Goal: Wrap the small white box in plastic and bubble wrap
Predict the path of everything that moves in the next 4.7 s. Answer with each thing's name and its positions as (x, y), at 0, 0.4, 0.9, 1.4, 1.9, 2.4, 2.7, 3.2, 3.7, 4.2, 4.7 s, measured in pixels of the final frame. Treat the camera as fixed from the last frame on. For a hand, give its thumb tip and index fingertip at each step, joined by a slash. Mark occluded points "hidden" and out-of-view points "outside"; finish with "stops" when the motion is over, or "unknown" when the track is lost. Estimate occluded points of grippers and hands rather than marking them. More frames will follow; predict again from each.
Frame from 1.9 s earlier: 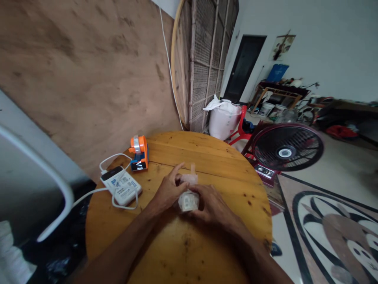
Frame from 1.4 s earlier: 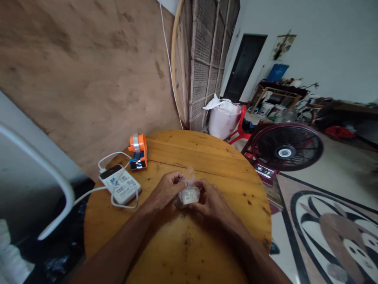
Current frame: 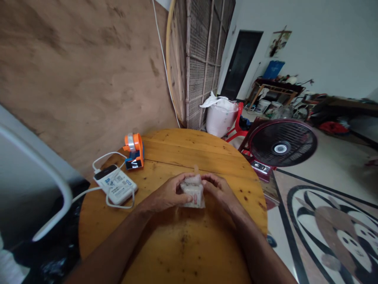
small white box with red logo: (193, 194) (191, 194) (190, 192) (189, 189) (194, 186) (194, 192) (194, 192) (189, 187) (189, 182) (191, 183) (190, 188)
clear bubble wrap sheet: (193, 192) (191, 191) (189, 192) (188, 189) (192, 186) (193, 192) (193, 192) (187, 187) (188, 183) (189, 184) (188, 190)
left hand: (193, 199)/(198, 178) (191, 196)/(193, 174) (190, 195)/(194, 186) (190, 191)/(194, 180) (193, 186)/(196, 177) (194, 191)/(196, 183) (195, 192)/(197, 182) (191, 186)/(192, 177) (187, 179)/(189, 173) (188, 180)/(191, 174) (184, 185)/(187, 173)
right hand: (202, 182)/(199, 181) (200, 184)/(202, 187) (194, 195)/(196, 186) (190, 201)/(191, 182) (195, 195)/(195, 182) (203, 182)/(200, 179) (203, 181)/(200, 182) (196, 185)/(190, 184) (202, 187)/(197, 177) (194, 193)/(199, 168) (194, 199)/(195, 173)

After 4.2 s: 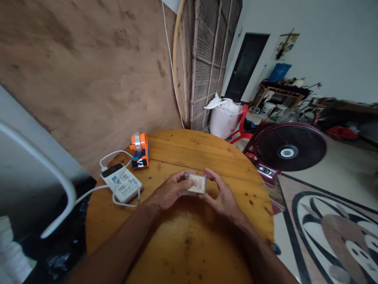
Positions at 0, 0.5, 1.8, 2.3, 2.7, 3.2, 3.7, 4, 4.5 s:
clear bubble wrap sheet: (195, 185) (193, 192) stops
left hand: (194, 182)/(196, 175) (190, 186)/(192, 174) (190, 186)/(193, 176) (192, 188)/(196, 177) (191, 188)/(195, 178) (195, 191)/(198, 179) (197, 187)/(200, 183) (196, 185)/(200, 183) (195, 191)/(199, 182)
right hand: (200, 195)/(204, 169) (198, 200)/(200, 174) (203, 195)/(200, 181) (199, 199)/(198, 176) (199, 200)/(198, 177) (201, 193)/(199, 183) (202, 191)/(200, 183) (200, 191)/(199, 184) (202, 187)/(199, 188)

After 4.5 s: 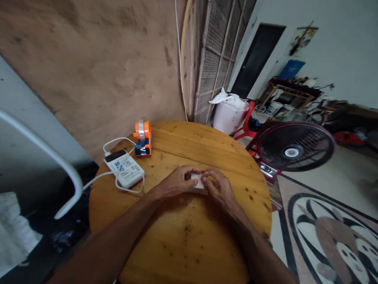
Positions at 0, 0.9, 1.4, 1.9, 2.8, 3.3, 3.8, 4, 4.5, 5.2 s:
left hand: (198, 182)/(202, 174) (198, 180)/(201, 176) (197, 177)/(199, 179) (197, 177)/(198, 181) (195, 176)/(198, 179) (193, 184)/(201, 169) (197, 191)/(202, 165) (196, 192)/(201, 164) (197, 191)/(201, 162) (190, 185)/(196, 162)
right hand: (205, 178)/(202, 179) (204, 178)/(202, 180) (204, 180)/(202, 176) (202, 181)/(200, 179) (204, 186)/(203, 170) (200, 192)/(200, 167) (198, 192)/(202, 167) (199, 193)/(202, 168) (197, 191)/(201, 166) (203, 187)/(203, 173)

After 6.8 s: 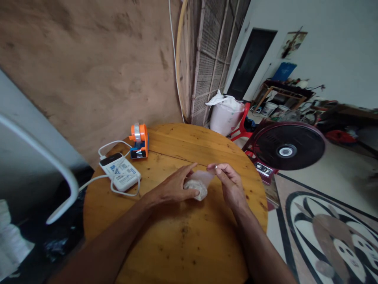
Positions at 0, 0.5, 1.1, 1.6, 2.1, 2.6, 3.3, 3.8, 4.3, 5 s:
small white box with red logo: (196, 191) (191, 205) (186, 204) (188, 201) (188, 200) (187, 203) (189, 199) (191, 194) stops
clear bubble wrap sheet: (198, 185) (196, 193) (191, 187) (190, 189) (190, 189) (195, 189) (196, 187) (195, 181) (196, 180) (193, 182)
left hand: (197, 192)/(196, 164) (200, 186)/(201, 182) (191, 169)/(185, 179) (200, 182)/(198, 174) (197, 178)/(194, 172) (189, 164)/(192, 172) (192, 173)/(186, 169) (178, 158)/(176, 161) (175, 163)/(176, 151) (188, 178)/(187, 187)
right hand: (218, 170)/(216, 171) (223, 168)/(222, 172) (229, 165)/(228, 166) (197, 180)/(199, 173) (205, 174)/(203, 177) (214, 169)/(213, 170) (212, 168)/(208, 165) (221, 165)/(219, 167) stops

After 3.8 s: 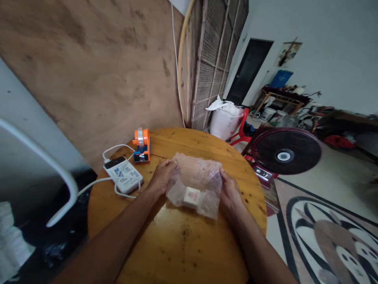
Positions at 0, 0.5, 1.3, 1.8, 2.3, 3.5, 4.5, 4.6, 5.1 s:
small white box with red logo: (191, 197) (193, 197) (193, 197) (193, 197) (193, 197) (193, 197) (193, 198) (194, 198) (204, 188)
clear bubble wrap sheet: (196, 185) (196, 183) (193, 185) (192, 187) (191, 197) (193, 204) (193, 205) (195, 205) (196, 207)
left hand: (180, 162)/(177, 165) (176, 167)/(177, 155) (189, 181)/(188, 190) (186, 231)/(199, 246) unknown
right hand: (220, 169)/(218, 171) (221, 168)/(221, 172) (219, 168)/(220, 172) (219, 168)/(220, 171) (221, 169)/(222, 172) (223, 172)/(221, 171) (196, 207)/(191, 183) (196, 208)/(191, 188) (204, 192)/(203, 188)

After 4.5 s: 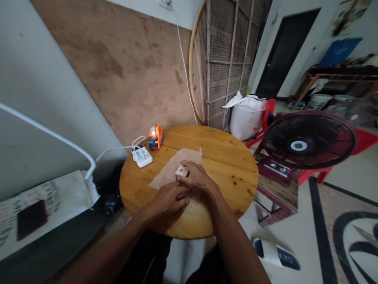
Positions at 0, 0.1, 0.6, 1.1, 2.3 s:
small white box with red logo: (182, 173) (183, 172) (191, 166) (192, 163) (190, 167)
left hand: (185, 200)/(191, 192) (185, 201)/(191, 192) (185, 201)/(189, 196) (184, 187)/(191, 178) unknown
right hand: (181, 178)/(181, 161) (181, 178)/(181, 165) (190, 169)/(190, 166) (191, 167)/(191, 158) (153, 172)/(157, 164)

